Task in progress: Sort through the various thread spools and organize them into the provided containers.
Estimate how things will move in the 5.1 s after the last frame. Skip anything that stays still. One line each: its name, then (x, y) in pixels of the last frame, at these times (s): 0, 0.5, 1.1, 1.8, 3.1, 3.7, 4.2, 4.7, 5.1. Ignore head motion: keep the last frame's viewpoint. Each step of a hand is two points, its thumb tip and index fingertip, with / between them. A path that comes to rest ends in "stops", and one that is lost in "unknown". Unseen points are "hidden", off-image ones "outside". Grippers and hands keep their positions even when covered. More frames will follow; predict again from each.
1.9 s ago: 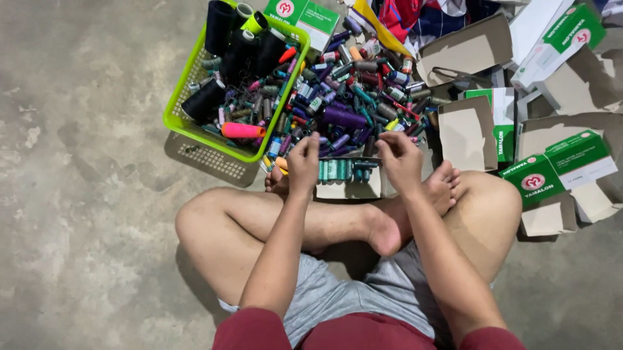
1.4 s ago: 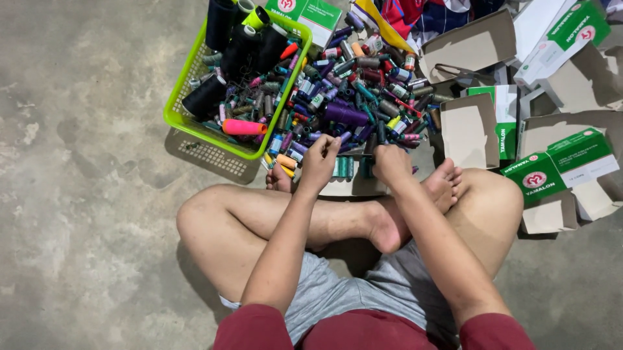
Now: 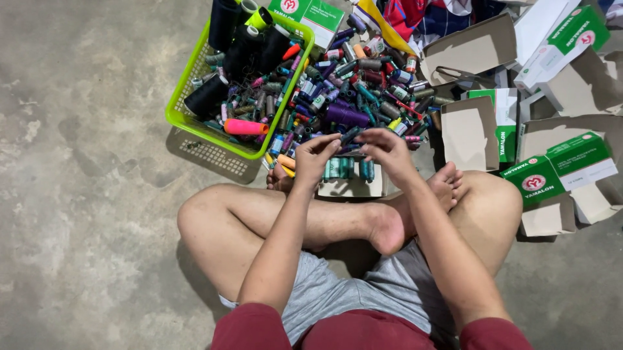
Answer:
dark teal thread spool: (349, 137) (360, 145) (360, 135) (356, 141) (356, 147) (338, 143) (325, 150) (331, 154) (331, 154)
left hand: (339, 141)/(338, 133) (351, 151)/(347, 141) (351, 153)/(352, 142) (357, 163)/(353, 143) (346, 151)/(349, 146) (337, 147)/(332, 146) (334, 145)/(333, 145) (340, 149)/(349, 141) (343, 146)/(347, 140)
right hand: (361, 147)/(362, 131) (353, 154)/(351, 139) (369, 137)/(367, 128) (364, 143)/(362, 133) (363, 149)/(363, 137) (356, 150)/(355, 139) (357, 147)/(354, 146) (354, 153)/(351, 151) (350, 153)/(348, 149)

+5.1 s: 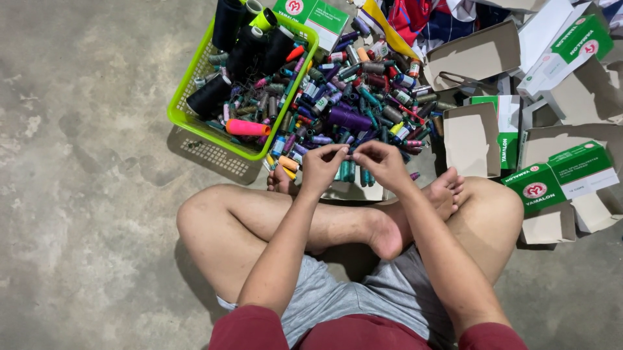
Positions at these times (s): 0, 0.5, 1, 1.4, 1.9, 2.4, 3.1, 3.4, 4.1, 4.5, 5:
dark teal thread spool: (333, 157) (335, 156) (336, 157) (337, 158) (339, 156) (348, 158) (350, 159) (350, 160) (351, 158) (353, 160) (356, 160)
red-handled thread snips: (410, 112) (407, 109) (406, 115) (408, 115) (422, 101) (376, 160) (370, 158) (369, 159) (374, 160) (381, 150) (384, 149)
left hand: (344, 149)/(348, 143) (347, 154)/(351, 146) (351, 156)/(353, 148) (352, 157)/(354, 150) (350, 154)/(354, 148) (350, 158)/(356, 157) (354, 160)/(358, 159) (356, 163)/(360, 161) (355, 161)/(360, 159) (358, 168)/(361, 168) (360, 166)/(364, 164)
right hand: (351, 155)/(350, 152) (411, 117)/(409, 103) (403, 126)/(410, 114) (404, 126)/(411, 116) (412, 110)/(421, 93) (378, 146)/(375, 165) (370, 149)/(377, 171) (369, 151)/(378, 171) (371, 147)/(377, 169) (367, 150)/(385, 161) (365, 157)/(374, 158)

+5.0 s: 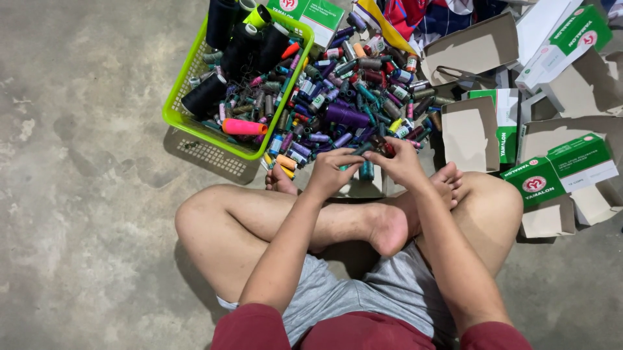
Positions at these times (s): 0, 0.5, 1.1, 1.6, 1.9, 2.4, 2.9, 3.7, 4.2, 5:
dark teal thread spool: (354, 157) (354, 156) (298, 142) (317, 144) (338, 155) (346, 166) (356, 166) stops
red-handled thread snips: (383, 146) (386, 141) (410, 126) (394, 140) (368, 154) (377, 158) (381, 144) (402, 95) (390, 96) (383, 107)
left hand: (358, 163)/(363, 161) (358, 163)/(362, 160) (318, 134)/(315, 138) (333, 142)/(329, 131) (347, 156)/(347, 149) (348, 170)/(350, 164) (334, 141)/(336, 148) (331, 97)/(333, 91) (336, 106)/(335, 91) (341, 107)/(332, 94)
right hand: (363, 154)/(373, 154) (368, 148)/(368, 143) (395, 130)/(394, 130) (384, 139)/(382, 146) (369, 163)/(373, 164) (373, 161)/(374, 161) (382, 151)/(378, 147) (395, 95)/(386, 96) (390, 95)/(380, 97) (375, 110)/(374, 109)

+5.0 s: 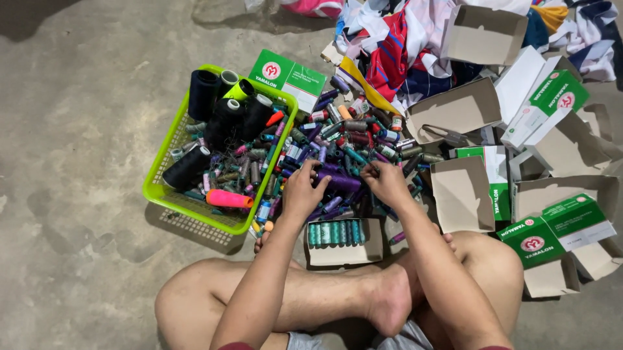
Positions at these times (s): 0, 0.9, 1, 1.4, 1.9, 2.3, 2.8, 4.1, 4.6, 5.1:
blue-teal thread spool: hidden hidden hidden (351, 162) (359, 173) (337, 189) (342, 179) stops
left hand: (329, 179)/(319, 166) (325, 183)/(322, 167) (323, 183)/(322, 167) (324, 179)/(320, 165) (333, 180)/(328, 156) (339, 188)/(348, 172) (345, 196)/(345, 163) (331, 179)/(317, 151) (335, 177)/(339, 166) (339, 180)/(341, 170)
right hand: (364, 175)/(363, 173) (357, 165)/(357, 166) (355, 168)/(355, 164) (352, 169)/(355, 162) (365, 177)/(364, 177) (342, 197)/(341, 181) (350, 175)/(349, 172) (349, 175)/(353, 164) (351, 175)/(352, 159) (348, 173)/(348, 169)

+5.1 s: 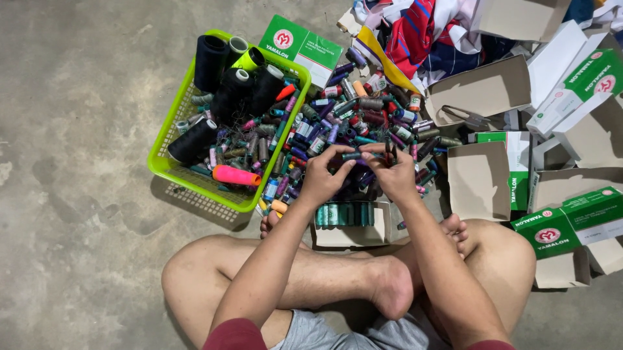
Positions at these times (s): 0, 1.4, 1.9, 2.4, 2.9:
blue-teal thread spool: (356, 156) (328, 153) (328, 150) (315, 149) (327, 156)
left hand: (351, 160)/(355, 149) (339, 146)/(342, 150) (337, 144)/(340, 144) (324, 140)/(331, 140) (342, 148)/(346, 148)
right hand: (361, 153)/(361, 149) (365, 152)/(366, 133) (350, 172)/(348, 160) (383, 158)/(377, 145) (364, 153)/(362, 148)

